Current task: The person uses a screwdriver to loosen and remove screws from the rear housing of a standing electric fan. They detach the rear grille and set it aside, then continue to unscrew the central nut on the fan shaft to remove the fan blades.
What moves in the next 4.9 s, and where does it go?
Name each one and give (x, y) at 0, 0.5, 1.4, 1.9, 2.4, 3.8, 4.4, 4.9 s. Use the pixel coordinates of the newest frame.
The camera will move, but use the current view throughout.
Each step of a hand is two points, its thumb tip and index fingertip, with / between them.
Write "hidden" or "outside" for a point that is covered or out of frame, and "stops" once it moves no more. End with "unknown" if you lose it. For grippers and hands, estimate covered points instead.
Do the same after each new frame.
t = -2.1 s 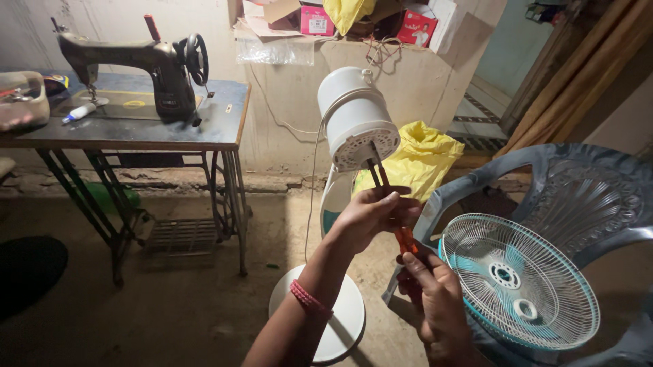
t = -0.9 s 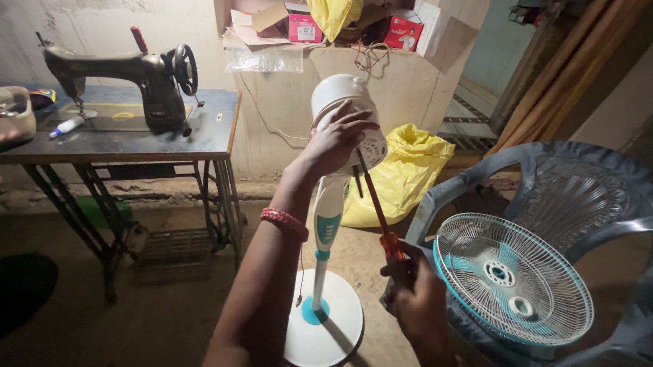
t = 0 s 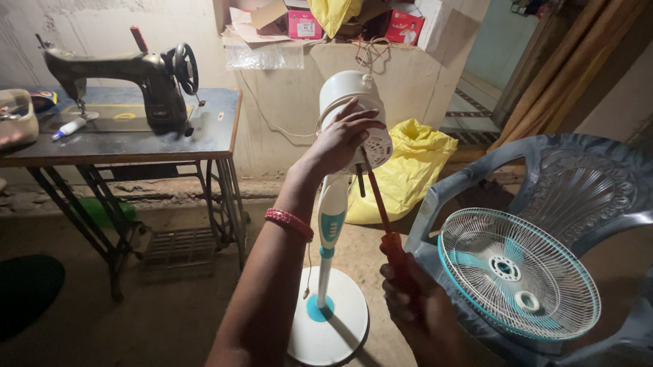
red-handled screwdriver: (389, 232) (390, 233) (395, 256) (381, 272) (436, 263) (494, 303) (491, 312) (493, 300)
left hand: (364, 138)/(379, 130) (360, 142)/(377, 127) (329, 173)/(324, 149) (354, 205)/(357, 201) (428, 214)/(433, 201) (467, 285)/(471, 287) (467, 288)/(470, 291) (474, 283)/(476, 285)
right hand: (409, 256)/(384, 249) (410, 256)/(386, 251) (414, 271)/(397, 272) (397, 290)/(381, 280) (433, 294)/(426, 279) (505, 313)/(502, 306) (498, 307)/(498, 306) (500, 290)/(503, 291)

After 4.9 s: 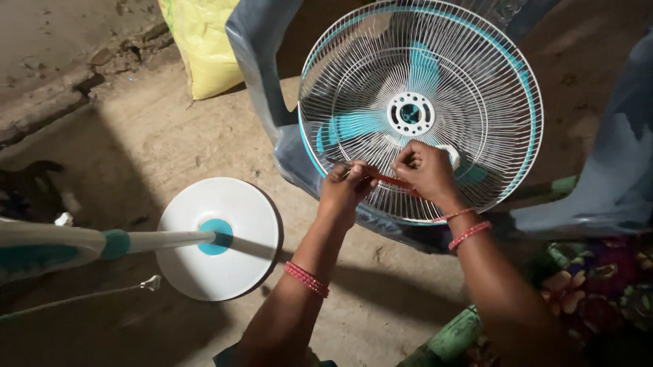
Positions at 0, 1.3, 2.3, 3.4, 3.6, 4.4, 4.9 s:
red-handled screwdriver: (388, 180) outside outside outside outside outside outside

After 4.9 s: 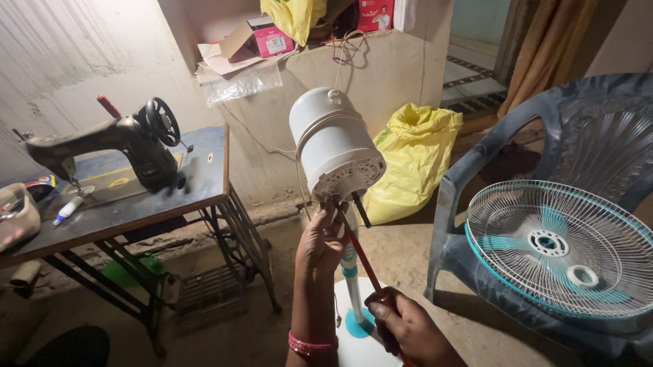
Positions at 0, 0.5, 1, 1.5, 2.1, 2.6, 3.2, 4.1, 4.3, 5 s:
right hand: (373, 305)/(366, 306) (386, 311)/(378, 305) (381, 315)/(375, 312) (380, 316)/(372, 313) (376, 310)/(368, 309) (373, 307)/(366, 308) (371, 305)/(364, 303) (368, 302)/(363, 309) (366, 301)/(361, 307) (365, 312)/(372, 303)

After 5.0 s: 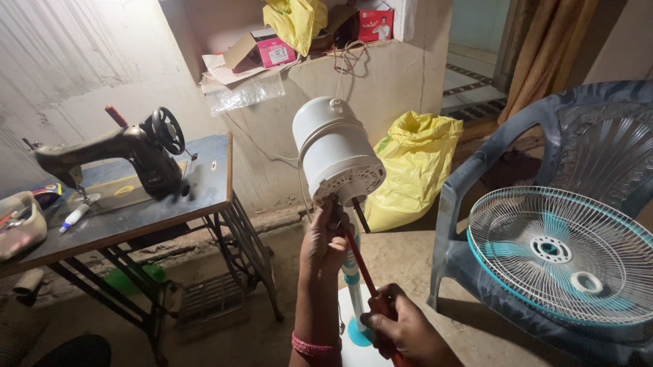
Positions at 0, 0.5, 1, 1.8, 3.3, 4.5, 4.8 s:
left hand: (326, 201)/(330, 205) (325, 202)/(330, 203) (326, 203)/(330, 202) (336, 214)/(333, 206) (334, 215)/(338, 209) (318, 195)/(307, 176) (317, 195)/(308, 177)
right hand: (367, 316)/(373, 306) (377, 300)/(364, 307) (383, 294)/(360, 310) (378, 300)/(358, 307) (385, 307)/(368, 302) (388, 299)/(366, 303) (381, 302)/(369, 303)

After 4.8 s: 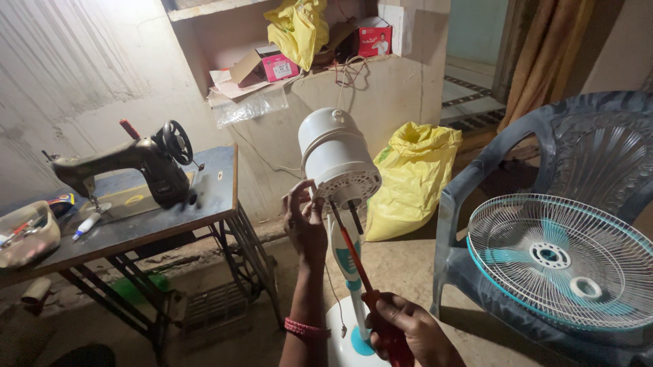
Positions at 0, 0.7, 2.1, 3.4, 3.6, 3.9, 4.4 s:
left hand: (319, 199)/(310, 181) (321, 202)/(309, 188) (341, 224)/(344, 226) (323, 212)/(335, 207) (323, 212)/(329, 206) (333, 215)/(332, 202) (332, 217)/(331, 200)
right hand: (379, 299)/(368, 302) (389, 293)/(363, 297) (384, 296)/(368, 301) (375, 301)/(362, 289) (384, 296)/(362, 289) (388, 290)/(370, 289) (371, 299)/(364, 298)

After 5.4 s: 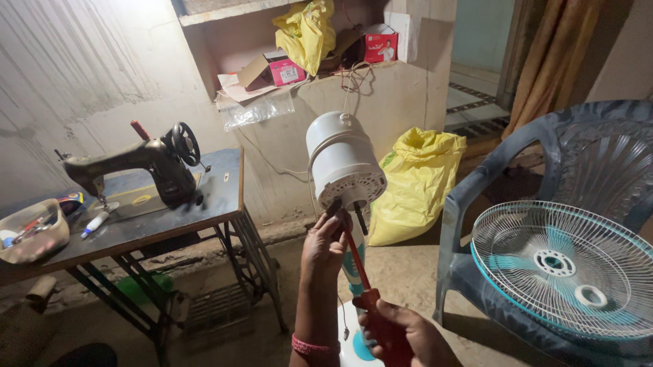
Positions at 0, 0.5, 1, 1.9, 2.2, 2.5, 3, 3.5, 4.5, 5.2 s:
left hand: (335, 217)/(337, 204) (337, 221)/(347, 214) (343, 221)/(347, 215) (347, 224)/(355, 222) (346, 234)/(357, 226) (347, 235)/(352, 233) (353, 242)/(363, 239) (351, 251)/(363, 242) (359, 251)/(362, 248) (360, 254)/(364, 249)
right hand: (381, 300)/(360, 303) (378, 304)/(366, 305) (377, 302)/(374, 300) (393, 299)/(383, 298) (396, 297)/(375, 303) (378, 309)/(377, 300) (395, 292)/(375, 297) (384, 298)/(367, 304) (379, 311)/(382, 292) (385, 301)/(383, 293)

